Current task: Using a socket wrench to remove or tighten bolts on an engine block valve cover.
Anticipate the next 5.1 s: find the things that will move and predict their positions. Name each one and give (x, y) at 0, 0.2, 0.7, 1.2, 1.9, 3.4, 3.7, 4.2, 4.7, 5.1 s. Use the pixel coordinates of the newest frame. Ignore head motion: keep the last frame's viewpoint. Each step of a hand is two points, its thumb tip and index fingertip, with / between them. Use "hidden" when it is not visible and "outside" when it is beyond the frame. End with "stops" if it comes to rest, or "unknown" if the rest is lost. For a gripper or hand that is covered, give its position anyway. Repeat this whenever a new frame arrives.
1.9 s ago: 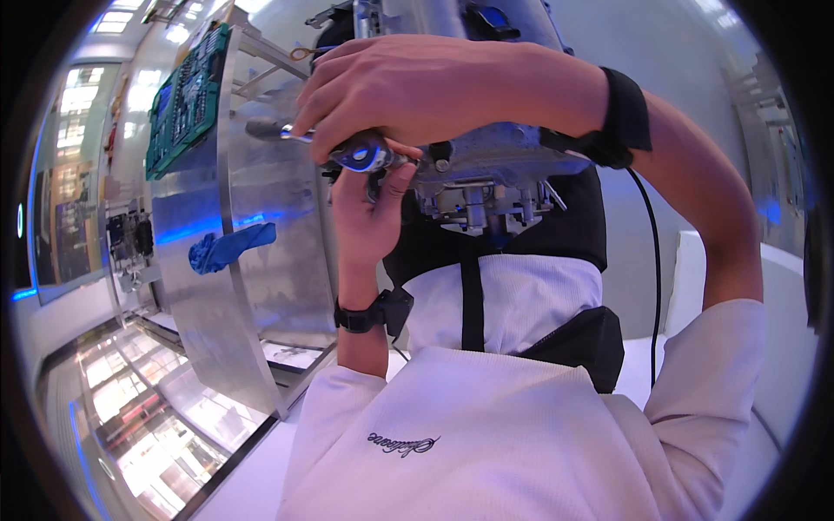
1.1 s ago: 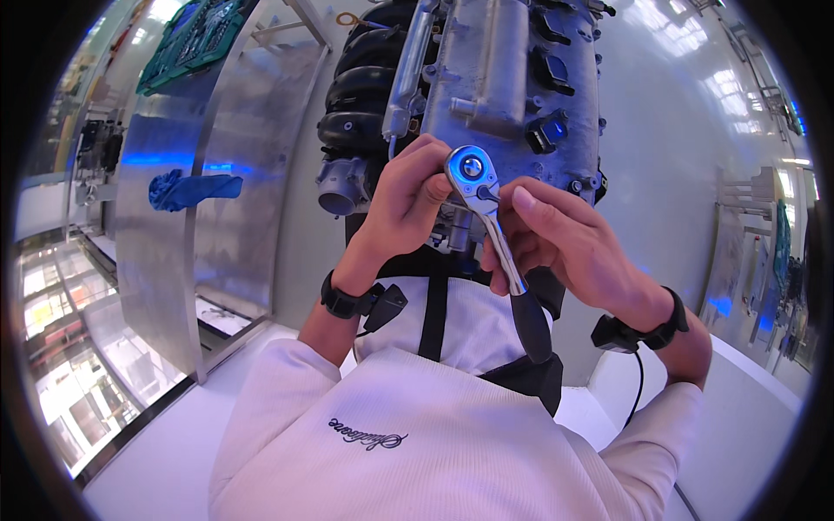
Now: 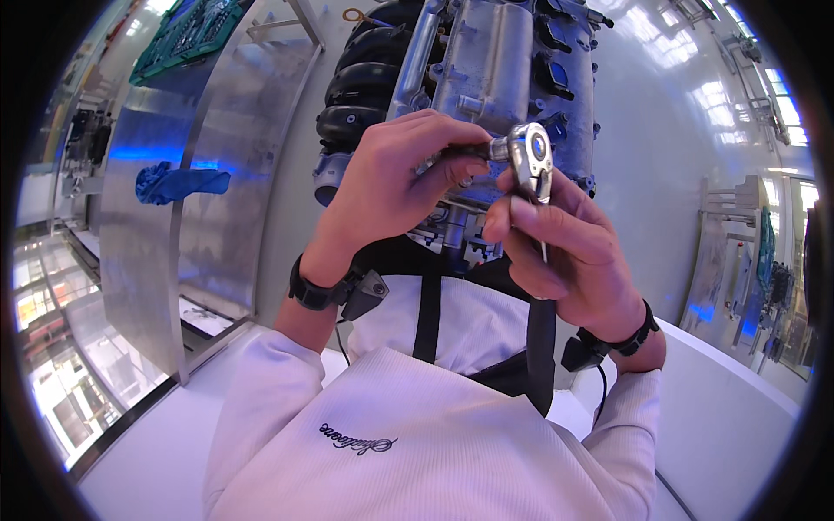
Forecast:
chrome ratchet wrench with black grip: (538, 221) (537, 220) (531, 212) (506, 186) (485, 122) (500, 183) (486, 105) (522, 147) (512, 190) (554, 152)
left hand: (477, 167)/(483, 137) (473, 161)/(479, 134) (464, 160)/(474, 139) (483, 130)/(488, 138) (459, 130)/(453, 166) (425, 103)/(422, 145) (420, 101)/(405, 153) (436, 96)/(437, 138) (448, 129)/(460, 137) (564, 112)/(526, 168)
right hand: (548, 189)/(493, 177) (552, 173)/(496, 167) (526, 150)/(482, 164) (500, 182)/(497, 164) (532, 143)/(529, 120) (518, 225)/(554, 226) (527, 125)/(561, 115) (526, 161)/(572, 174) (504, 206)/(555, 222) (552, 176)/(556, 178)

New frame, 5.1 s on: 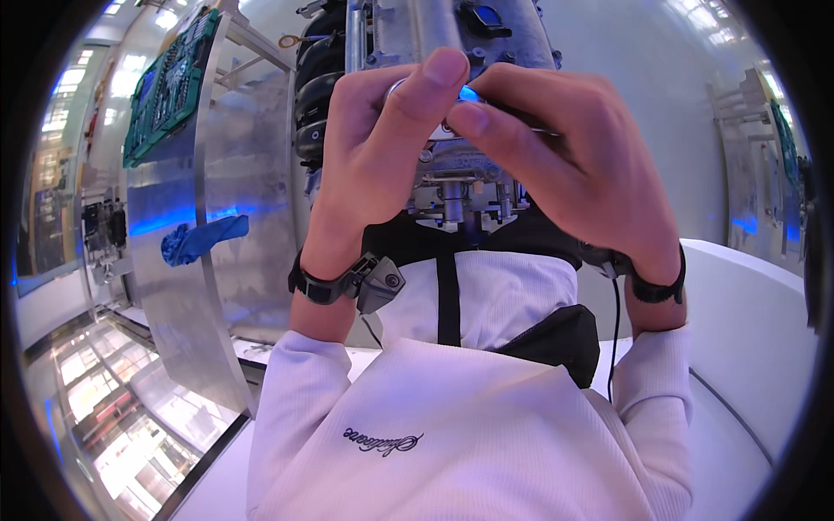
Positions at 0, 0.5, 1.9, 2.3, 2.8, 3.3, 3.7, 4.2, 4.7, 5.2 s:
chrome ratchet wrench with black grip: (467, 96) (458, 124) (506, 192) (529, 131) (471, 210) (448, 74) (321, 88) (390, 243) (507, 158) (292, 115)
left hand: (444, 52)/(452, 124) (398, 66)/(436, 117) (370, 61)/(429, 127) (361, 74)/(424, 66) (317, 105)/(380, 81) (396, 136)/(382, 70) (412, 139)/(376, 102) (439, 175)/(426, 141) (459, 161)/(444, 136) (439, 138)/(439, 126)
right hand: (466, 123)/(491, 122) (510, 117)/(543, 141) (565, 309)/(557, 192) (590, 167)/(601, 115) (522, 293)/(534, 234) (523, 46)/(514, 13) (334, 105)/(323, 63) (423, 257)/(392, 256) (566, 178)/(531, 175) (363, 152)/(366, 121)

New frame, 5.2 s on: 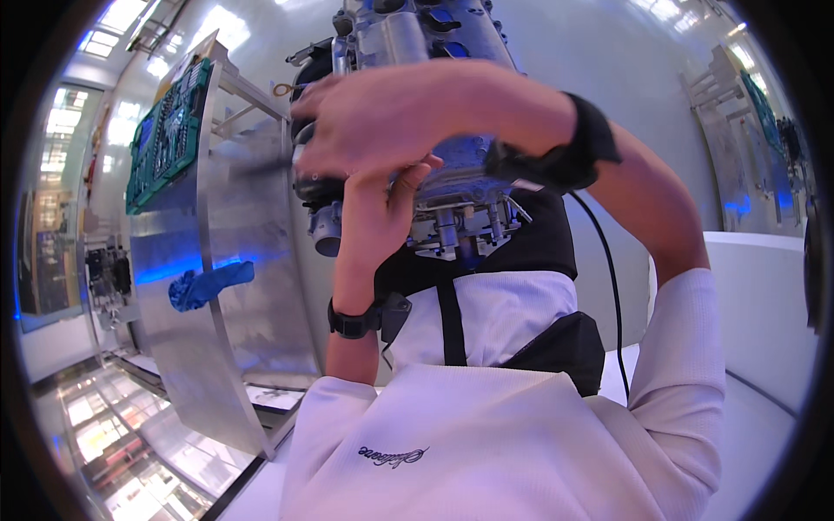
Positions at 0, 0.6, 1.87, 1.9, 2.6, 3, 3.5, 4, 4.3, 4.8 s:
chrome ratchet wrench with black grip: (289, 162) (342, 114) (601, 184) (599, 187) (593, 186) (592, 183) (596, 175) (600, 183) (592, 173) (602, 177)
left hand: (421, 172)/(421, 161) (403, 184)/(401, 177) (412, 206)/(405, 189) (411, 205)/(404, 187) (395, 193)/(392, 170) (397, 183)/(407, 166) (316, 106)/(324, 101) (410, 196)/(408, 174) (415, 190)/(413, 174) (417, 200)/(414, 172)
right hand: (355, 190)/(355, 163) (386, 88)/(405, 54) (620, 183)/(583, 176) (617, 188)/(580, 181) (606, 192)/(573, 187) (603, 184)/(570, 180) (606, 180)/(574, 174) (610, 185)/(580, 182) (604, 173)/(575, 172) (613, 177)/(583, 173)

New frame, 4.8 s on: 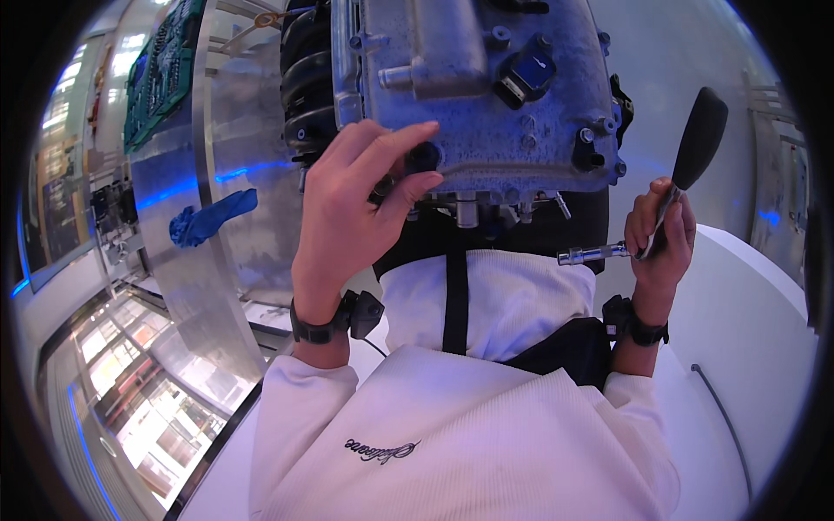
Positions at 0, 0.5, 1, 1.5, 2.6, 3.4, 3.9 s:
chrome ratchet wrench with black grip: (670, 198) (668, 197) (688, 209) (679, 207) (672, 209) (698, 268) (642, 258)
left hand: (432, 178)/(430, 143) (393, 179)/(392, 136) (419, 212)/(394, 189) (441, 197)/(431, 182) (433, 187)/(416, 165) (438, 175)/(418, 166) (541, 267)/(543, 247)
right hand: (683, 206)/(648, 181) (679, 204)/(647, 178) (703, 217)/(680, 190) (689, 213)/(664, 189) (683, 214)/(654, 188) (778, 261)/(766, 287) (732, 246)/(711, 276)

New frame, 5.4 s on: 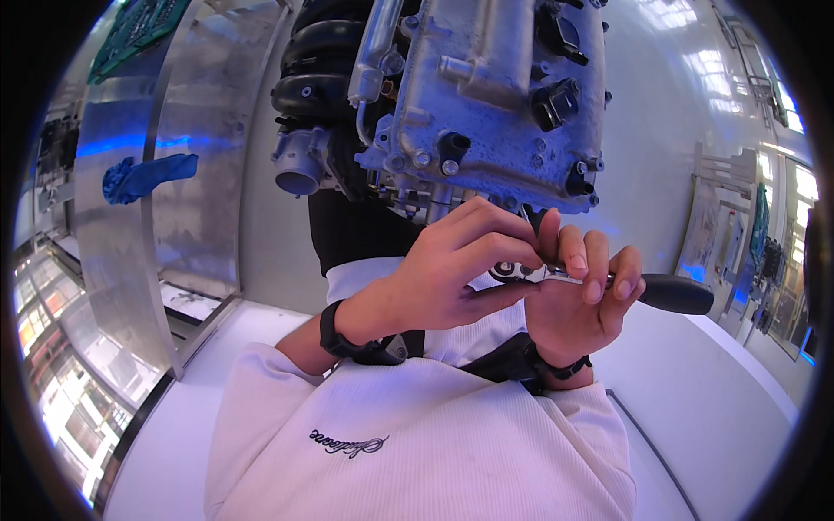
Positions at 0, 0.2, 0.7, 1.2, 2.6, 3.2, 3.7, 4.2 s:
chrome ratchet wrench with black grip: (573, 276) (575, 278) (571, 277) (574, 272) (552, 242) (578, 203) (559, 181) (553, 195)
left hand: (527, 292)/(534, 262) (524, 290)/(532, 263) (523, 294)/(532, 275) (503, 279)/(512, 194) (501, 142)/(506, 122) (515, 197)/(538, 168) (518, 211)/(530, 177) (521, 182)/(522, 121)
right hand: (644, 284)/(619, 304) (642, 289)/(618, 307) (639, 282)/(616, 302) (661, 345)/(620, 298) (588, 318)/(572, 254) (624, 206)/(590, 200) (585, 160)/(565, 177) (576, 188)/(532, 209)

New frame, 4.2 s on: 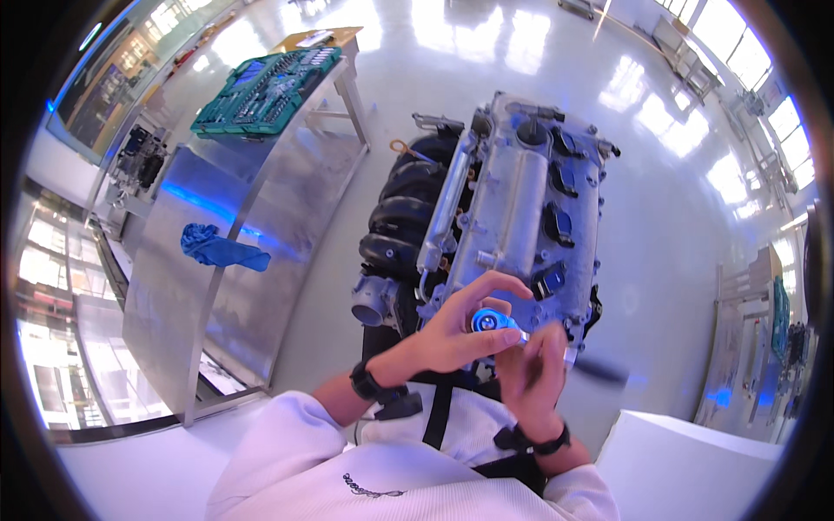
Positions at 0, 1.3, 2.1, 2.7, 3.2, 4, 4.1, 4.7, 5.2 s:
chrome ratchet wrench with black grip: (541, 344) (453, 377) (482, 368) (523, 291) (531, 317) (545, 312) (545, 323) (503, 388) (504, 393)
left hand: (518, 336)/(526, 296) (408, 288)/(441, 254) (428, 305)/(448, 275) (458, 275)/(453, 250) (487, 330)/(509, 279) (522, 332)/(533, 291) (523, 334)/(537, 294) (516, 312)/(529, 276) (508, 298)/(524, 280)
right hand: (557, 339)/(529, 354) (508, 365)/(469, 369) (535, 343)/(499, 348) (544, 263)/(533, 293) (555, 282)/(512, 322) (549, 313)/(532, 317) (546, 323)/(530, 324) (505, 388)/(491, 380) (520, 384)/(496, 376)

